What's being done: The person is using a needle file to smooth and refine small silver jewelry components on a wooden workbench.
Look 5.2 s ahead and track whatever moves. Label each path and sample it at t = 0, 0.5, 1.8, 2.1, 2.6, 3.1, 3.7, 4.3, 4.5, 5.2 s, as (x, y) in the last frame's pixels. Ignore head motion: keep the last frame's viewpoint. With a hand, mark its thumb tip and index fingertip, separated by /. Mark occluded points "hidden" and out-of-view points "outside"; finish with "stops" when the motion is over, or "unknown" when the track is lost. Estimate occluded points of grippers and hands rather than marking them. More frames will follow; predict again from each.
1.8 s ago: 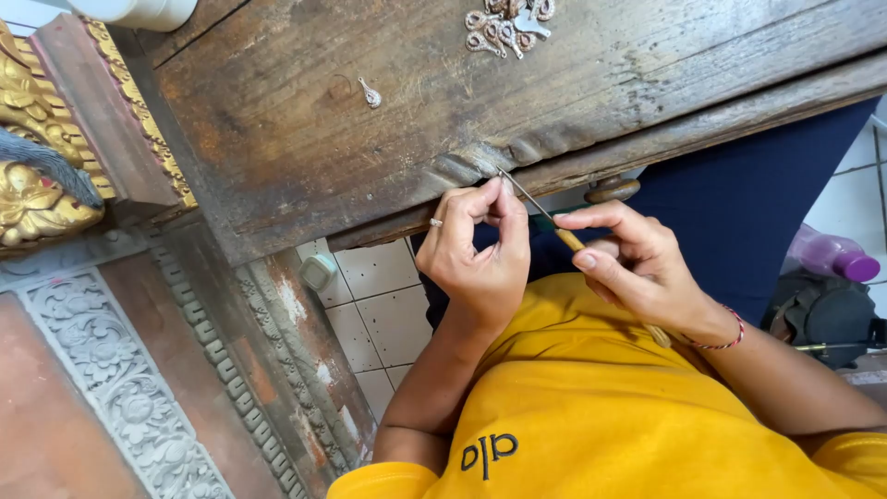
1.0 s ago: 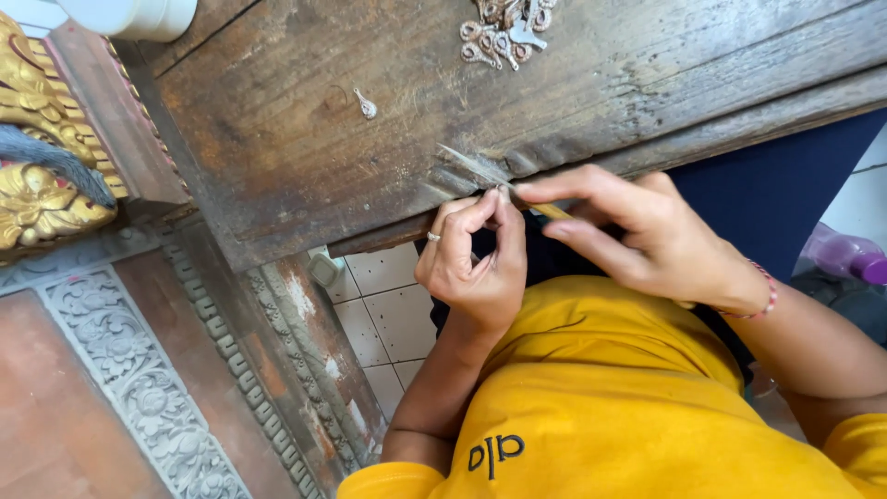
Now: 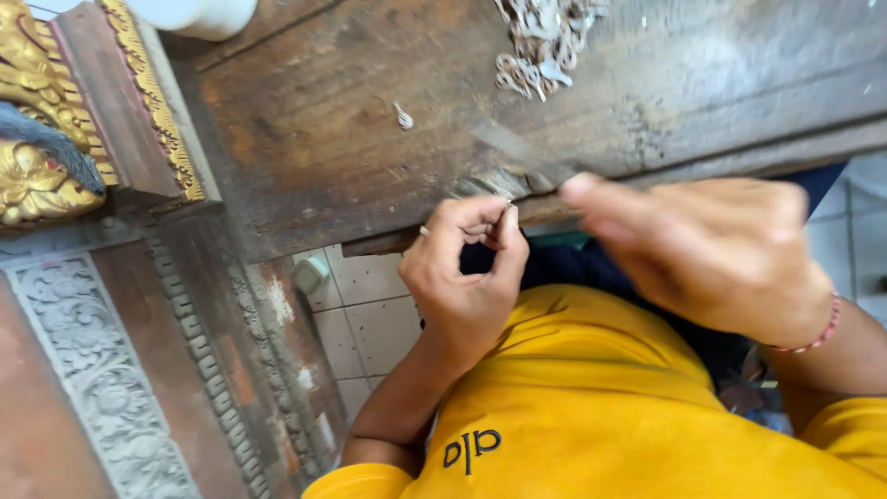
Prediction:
needle file with wooden handle: (571, 191) outside (633, 140) (593, 150) (591, 199) (586, 236) (568, 254) (580, 233) (573, 248) (547, 224)
small silver teardrop pendant: (509, 202) (471, 75) (519, 148) (529, 186) (535, 219) (518, 214) (518, 201) stops
left hand: (507, 217)/(501, 209) (449, 91)/(474, 56) (512, 157)/(523, 121) (524, 199)/(537, 163) (532, 233)/(544, 229) (513, 226)/(516, 228) (515, 208)/(526, 224) (514, 206)/(521, 225) (513, 205)/(522, 227) (516, 212)/(519, 225)
right hand: (596, 221)/(579, 186) (740, 9)/outside (564, 148)/(585, 131) (557, 176)/(568, 180) (554, 217)/(546, 223) (589, 261)/(589, 216) (574, 274)/(565, 241) (583, 257)/(572, 222) (568, 263)/(554, 232) (565, 255)/(542, 223)

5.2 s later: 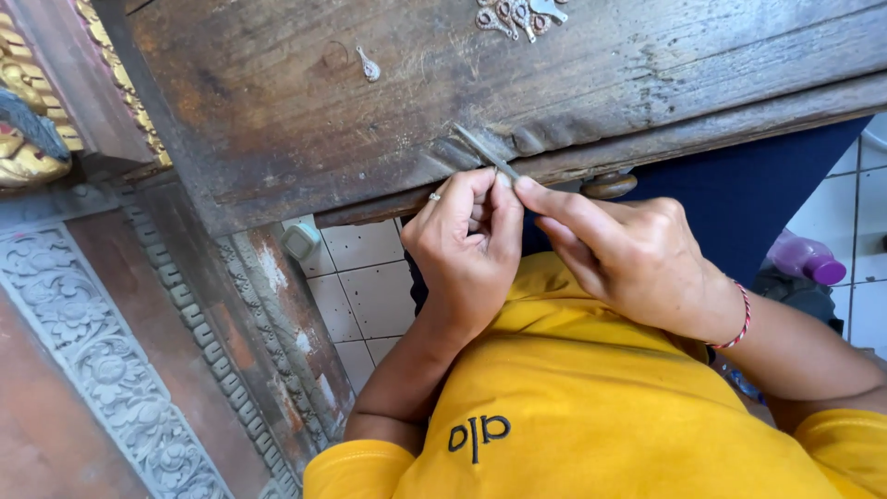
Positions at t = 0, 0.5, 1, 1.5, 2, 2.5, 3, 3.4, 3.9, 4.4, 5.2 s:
needle file with wooden handle: (534, 193) (544, 203) outside (762, 167) (759, 181) (779, 173) outside outside outside outside outside
small silver teardrop pendant: (498, 171) (498, 168) (446, 149) (394, 130) (341, 111) (375, 82) (387, 59) stops
small silver teardrop pendant: (370, 68) (370, 68) (370, 68) (370, 68) (370, 68) (387, 63) (402, 39) stops
left hand: (496, 179)/(500, 195) (494, 177)/(501, 196) (336, 104)/(350, 61) (367, 86)/(347, 75) (332, 110)/(309, 75) (349, 141)/(351, 72) (229, 91)/(179, 53) (219, 88)/(247, 110) (198, 92)/(251, 119) (246, 92)/(249, 86) (347, 96)/(335, 64)
right hand: (553, 227)/(527, 191) (558, 237)/(538, 200) (732, 36)/(751, 14) (801, 24)/(778, 100) (808, 21)/(782, 79) outside/(820, 82) outside outside outside outside/(792, 26) outside/(781, 38)

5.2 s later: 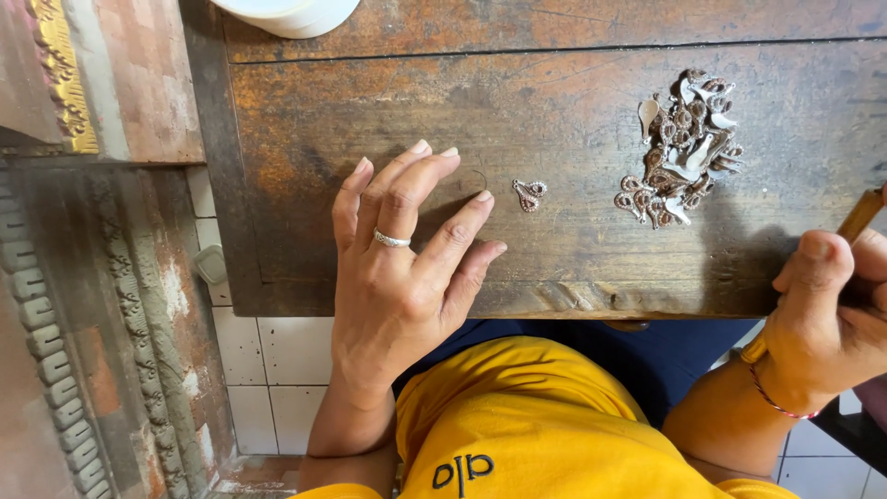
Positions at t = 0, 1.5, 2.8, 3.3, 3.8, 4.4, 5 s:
needle file with wooden handle: (862, 212) (848, 214) (853, 210) (822, 290) (623, 339) (623, 325) (602, 313)
small silver stemmed jewelry piece: hidden (678, 248) (629, 294) (578, 348) (582, 311) stops
left hand: (500, 238)/(491, 203) (668, 254)/(663, 269) (614, 304)/(614, 278) (568, 362)/(561, 349) (574, 320)/(572, 319) stops
right hand: (833, 235)/(798, 263) (819, 231)/(876, 185) (828, 229)/(884, 181) (803, 294)/(861, 270) (619, 351)/(627, 335) (624, 342)/(621, 322) (605, 334)/(604, 306)

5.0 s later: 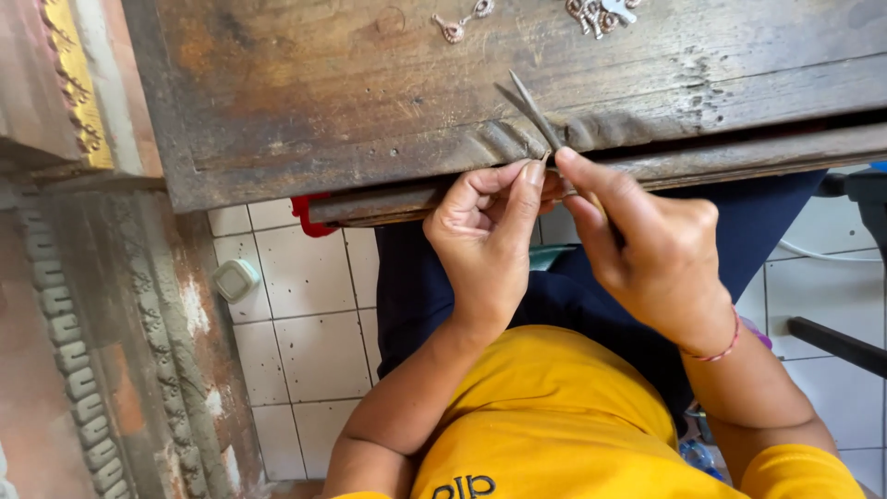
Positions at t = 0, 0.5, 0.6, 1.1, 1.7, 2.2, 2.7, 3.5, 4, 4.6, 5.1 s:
needle file with wooden handle: (571, 169) (616, 165) (619, 164) (610, 167) (591, 215) (583, 197) (616, 228) (575, 157) (610, 232) (632, 203) (610, 223)
small silver stemmed jewelry piece: (543, 159) (558, 200) (560, 204) (561, 182) (554, 155) (552, 154) (562, 157) (568, 154) (557, 157) (568, 158) (572, 157)
left hand: (534, 171)/(535, 176) (556, 211)/(544, 199) (560, 220)/(549, 208) (547, 197)/(542, 198) (549, 167)/(557, 173) (547, 166)/(558, 167) (549, 161)/(555, 189) (557, 157)/(553, 199) (542, 158)/(544, 204) (555, 170)/(561, 169) (550, 159)/(556, 201)
right hand: (580, 197)/(570, 158) (581, 192)/(578, 196) (581, 194)/(576, 201) (579, 212)/(612, 138) (612, 246)/(591, 216) (609, 227)/(580, 195) (627, 255)/(617, 225) (598, 190)/(576, 155) (637, 257)/(609, 229) (634, 237)/(630, 188) (612, 246)/(602, 208)

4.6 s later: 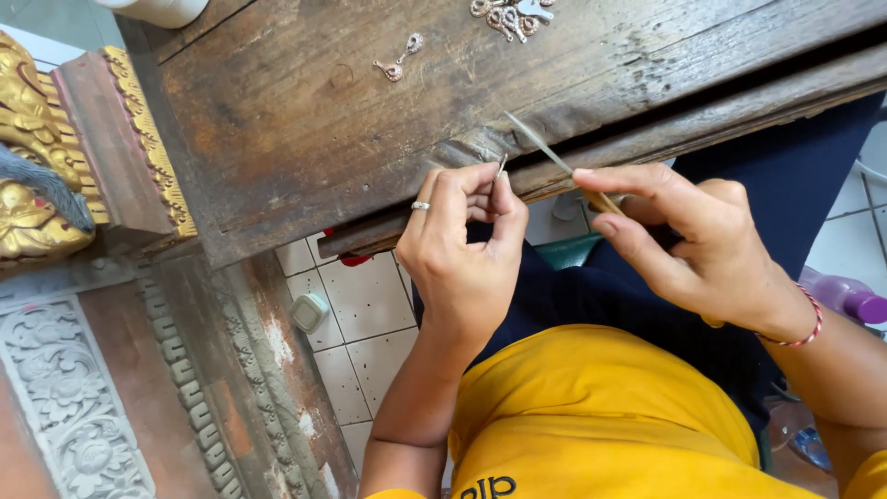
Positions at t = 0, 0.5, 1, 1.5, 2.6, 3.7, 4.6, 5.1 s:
needle file with wooden handle: (589, 190) (580, 211) (548, 186) (576, 212) (557, 198) (586, 212) (536, 169) (573, 152)
small silver stemmed jewelry piece: (502, 164) (503, 162) (500, 160) (492, 160) (494, 161) (495, 159) (493, 155) (519, 202)
left hand: (494, 176)/(495, 175) (486, 168)/(494, 206) (484, 168)/(496, 199) (480, 166)/(491, 198) (484, 165)/(496, 206) (483, 165)/(491, 206) (487, 165)/(495, 178) (514, 214)/(507, 201)
right hand: (599, 223)/(583, 176) (587, 233)/(568, 199) (582, 218)/(547, 184) (607, 235)/(571, 213) (611, 214)/(555, 201) (601, 240)/(576, 204) (546, 194)/(519, 152) (539, 189)/(542, 192)

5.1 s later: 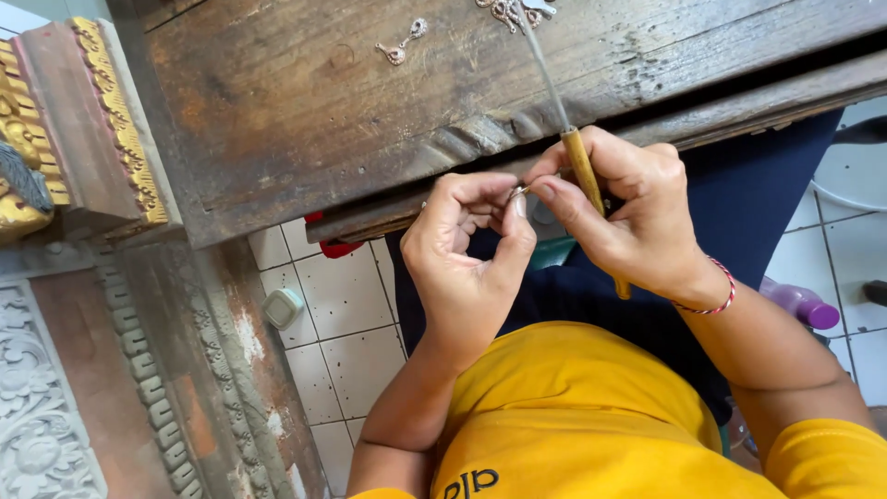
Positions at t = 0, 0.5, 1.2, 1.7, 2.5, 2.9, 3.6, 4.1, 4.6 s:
needle file with wooden handle: (574, 146) (543, 161) (551, 212) (554, 205) (585, 198) (539, 172) (579, 213) (602, 148) (567, 170)
small silver stemmed jewelry piece: (520, 191) (495, 155) (503, 149) (506, 150) (500, 152) (497, 154) (501, 151) (512, 178) (514, 191)
left hand: (515, 202)/(510, 189) (488, 168)/(490, 187) (487, 172)/(489, 201) (492, 166)/(491, 198) (490, 167)/(489, 192) (485, 168)/(487, 193) (482, 168)/(490, 194) (507, 189)/(498, 222) (508, 196)/(510, 211)
right hand: (539, 179)/(541, 184) (541, 198)/(566, 112) (565, 247)/(552, 210) (569, 241)/(555, 204) (595, 231)/(587, 201) (556, 195)/(534, 169) (596, 247)/(581, 217) (556, 176)/(558, 145) (533, 192)/(529, 195)

